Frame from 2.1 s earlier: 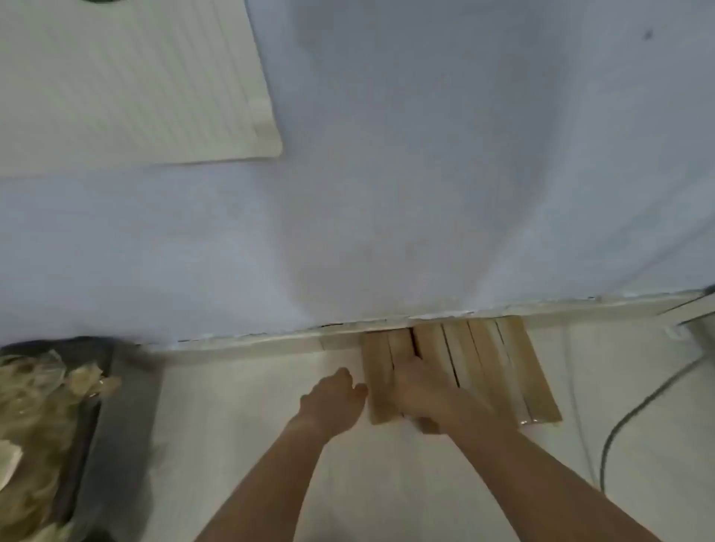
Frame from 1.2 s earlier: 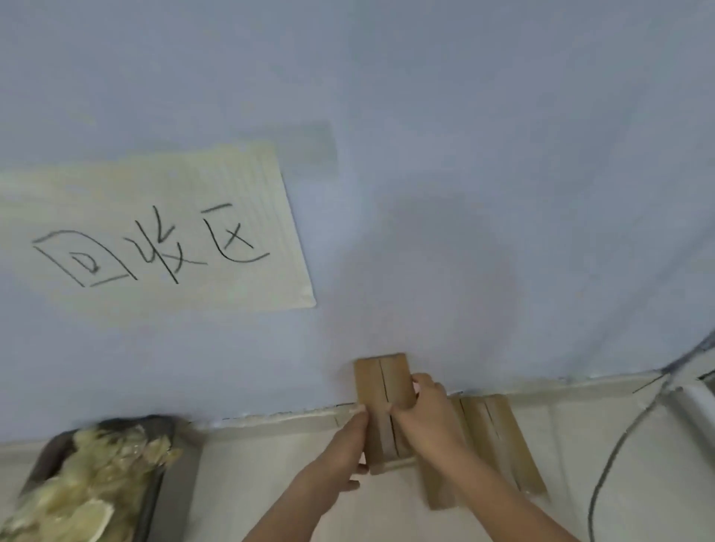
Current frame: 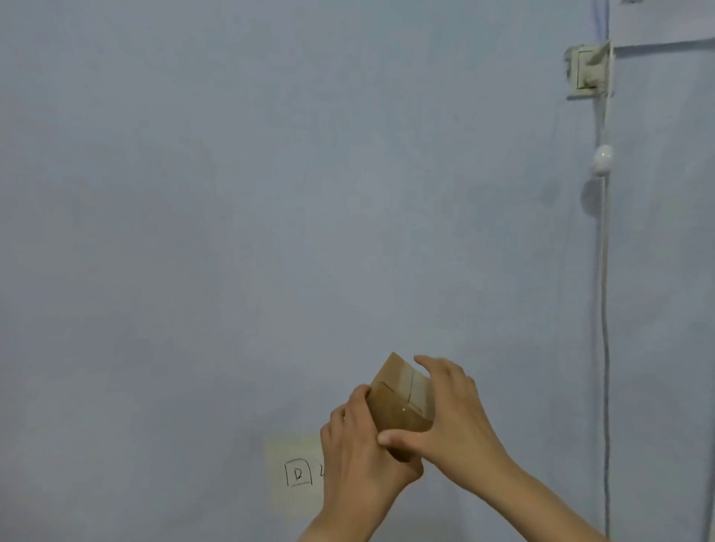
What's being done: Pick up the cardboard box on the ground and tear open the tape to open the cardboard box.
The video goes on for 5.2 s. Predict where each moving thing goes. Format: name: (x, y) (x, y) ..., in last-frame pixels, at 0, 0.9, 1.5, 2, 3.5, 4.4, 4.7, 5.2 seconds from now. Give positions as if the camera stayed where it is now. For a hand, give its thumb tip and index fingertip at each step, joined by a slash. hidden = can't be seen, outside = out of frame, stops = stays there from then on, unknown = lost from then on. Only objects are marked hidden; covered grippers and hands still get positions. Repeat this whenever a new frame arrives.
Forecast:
small cardboard box: (400, 400) (387, 413) (382, 385) (348, 396) (335, 368) (347, 374) (357, 372) (361, 375)
clear packing tape: (410, 393) (396, 406) (445, 343) (414, 375) hidden hidden hidden hidden
left hand: (418, 449)/(366, 380) (419, 447)/(376, 402) (369, 451)/(336, 372) (304, 459)/(288, 383) (336, 364)/(352, 386) (356, 421)/(339, 321) (358, 418)/(351, 317) (334, 425)/(356, 340)
right hand: (378, 433)/(411, 354) (416, 417)/(424, 421) (503, 320)/(510, 321) (412, 377)/(447, 381) (371, 305)/(376, 360) (377, 371)/(376, 345) (382, 388)/(383, 349) (392, 380)/(402, 371)

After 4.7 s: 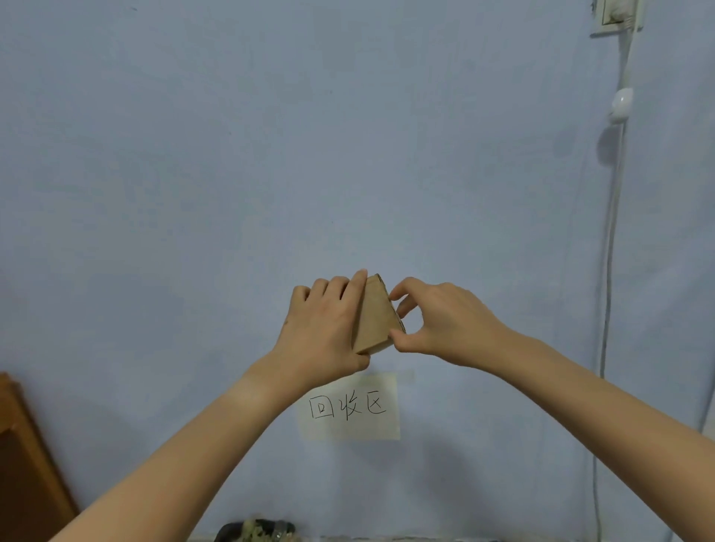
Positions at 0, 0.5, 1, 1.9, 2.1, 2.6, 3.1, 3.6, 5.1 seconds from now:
small cardboard box: (369, 315) (372, 318) (372, 323) (373, 322) (376, 318) (356, 310) (377, 292) (357, 310) (330, 296)
clear packing tape: hidden hidden hidden hidden hidden hidden (384, 294) (450, 273) (456, 276)
left hand: (370, 353)/(363, 268) (350, 358)/(368, 289) (372, 361)/(370, 283) (369, 359)/(374, 281) (377, 357)/(372, 278) (363, 353)/(347, 274) (384, 342)/(357, 269) (340, 359)/(321, 283) (329, 354)/(287, 282)
right hand: (390, 327)/(391, 295) (399, 321)/(408, 314) (404, 309)/(383, 294) (422, 349)/(417, 335) (407, 310)/(413, 312) (377, 300)/(383, 296) (382, 295)/(385, 299) (480, 239)/(484, 235) (435, 264)/(418, 259)

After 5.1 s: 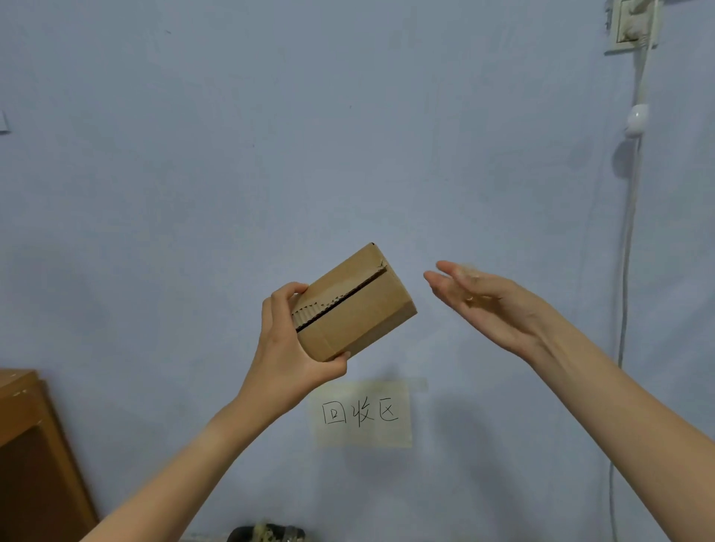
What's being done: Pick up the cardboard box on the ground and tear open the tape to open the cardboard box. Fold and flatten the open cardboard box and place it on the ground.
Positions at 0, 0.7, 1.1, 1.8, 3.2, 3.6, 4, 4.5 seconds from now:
small cardboard box: (352, 303) (380, 279) (378, 283) (371, 303) (378, 307) (381, 305) (372, 294) (352, 295)
clear packing tape: (474, 286) (457, 313) (448, 327) hidden hidden hidden hidden (452, 327)
left hand: (350, 359)/(312, 289) (361, 293)/(345, 273) (326, 287)/(339, 304) (360, 283)/(317, 246) (352, 317)/(327, 277) (365, 296)/(330, 285) (308, 271)/(303, 296) (277, 266)/(299, 272)
right hand: (454, 275)/(436, 269) (378, 280)/(395, 266) (426, 290)/(423, 300) (401, 301)/(425, 307) (407, 318)/(427, 290) (401, 296)/(440, 285) (425, 277)/(425, 288) (434, 262)/(413, 293)

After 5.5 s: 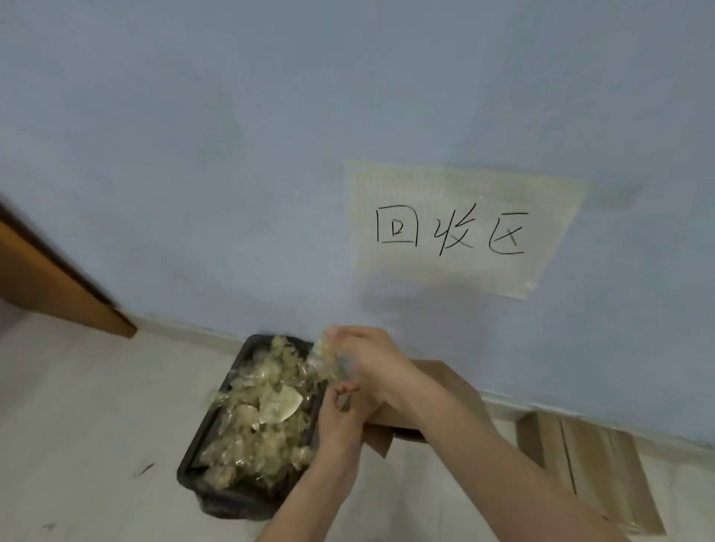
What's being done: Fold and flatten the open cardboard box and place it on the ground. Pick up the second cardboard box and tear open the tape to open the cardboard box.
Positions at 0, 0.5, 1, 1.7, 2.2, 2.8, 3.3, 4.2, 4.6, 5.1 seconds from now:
small cardboard box: (425, 400) (410, 421) (401, 434) (389, 446) (390, 431) (403, 430) stops
clear packing tape: (327, 355) (325, 366) (324, 372) stops
clear packing tape: (572, 460) (572, 460) (572, 460) (572, 460) (572, 460) (572, 460) (572, 460) (572, 460) (565, 450) (556, 449)

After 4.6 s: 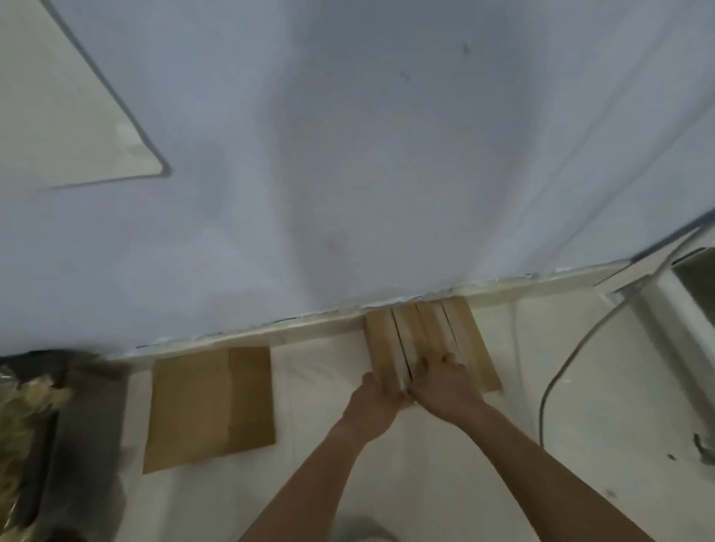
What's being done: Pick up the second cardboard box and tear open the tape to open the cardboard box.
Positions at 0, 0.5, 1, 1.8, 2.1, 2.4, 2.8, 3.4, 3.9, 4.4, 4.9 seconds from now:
larger cardboard box: (401, 349) (386, 364) (135, 240) hidden hidden hidden hidden hidden hidden hidden hidden
clear packing tape: (402, 343) (382, 354) (149, 239) hidden hidden hidden hidden hidden hidden hidden hidden
left hand: (410, 391)/(378, 384) (369, 383)/(364, 380) unknown
right hand: (407, 388)/(424, 371) (390, 374)/(409, 355) unknown

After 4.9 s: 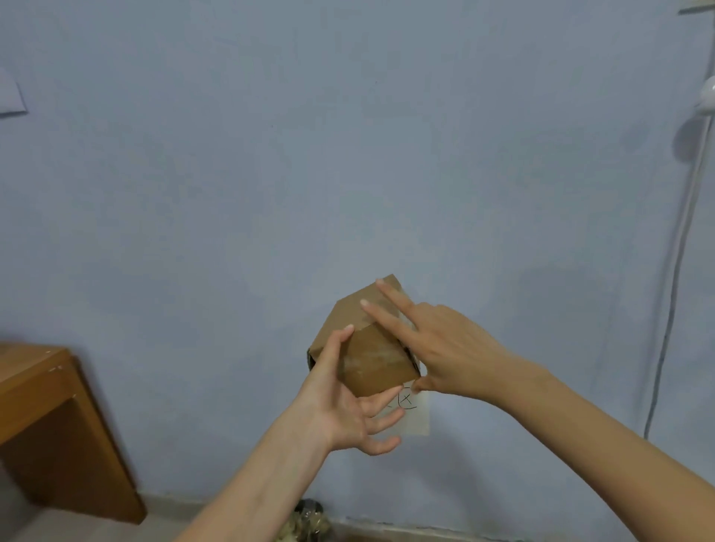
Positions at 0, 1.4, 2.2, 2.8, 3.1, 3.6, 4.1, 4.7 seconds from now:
larger cardboard box: (363, 338) (390, 317) (384, 341) (381, 342) (362, 329) (300, 324) (330, 328) (337, 316)
clear packing tape: hidden hidden (437, 315) (426, 321) (441, 296) (499, 296) (457, 290) hidden
left hand: (368, 326)/(392, 368) (384, 368)/(369, 282) (390, 392)/(368, 303) (336, 391)/(324, 314) (326, 387)/(299, 314) (296, 395)/(261, 331) (324, 400)/(290, 333) (334, 376)/(294, 324)
right hand: (411, 387)/(369, 295) (402, 312)/(411, 298) (413, 316)/(423, 320) (413, 324)/(435, 324) (441, 289)/(500, 290) (482, 284)/(464, 287) (430, 297)/(433, 290) (417, 351)/(413, 330)

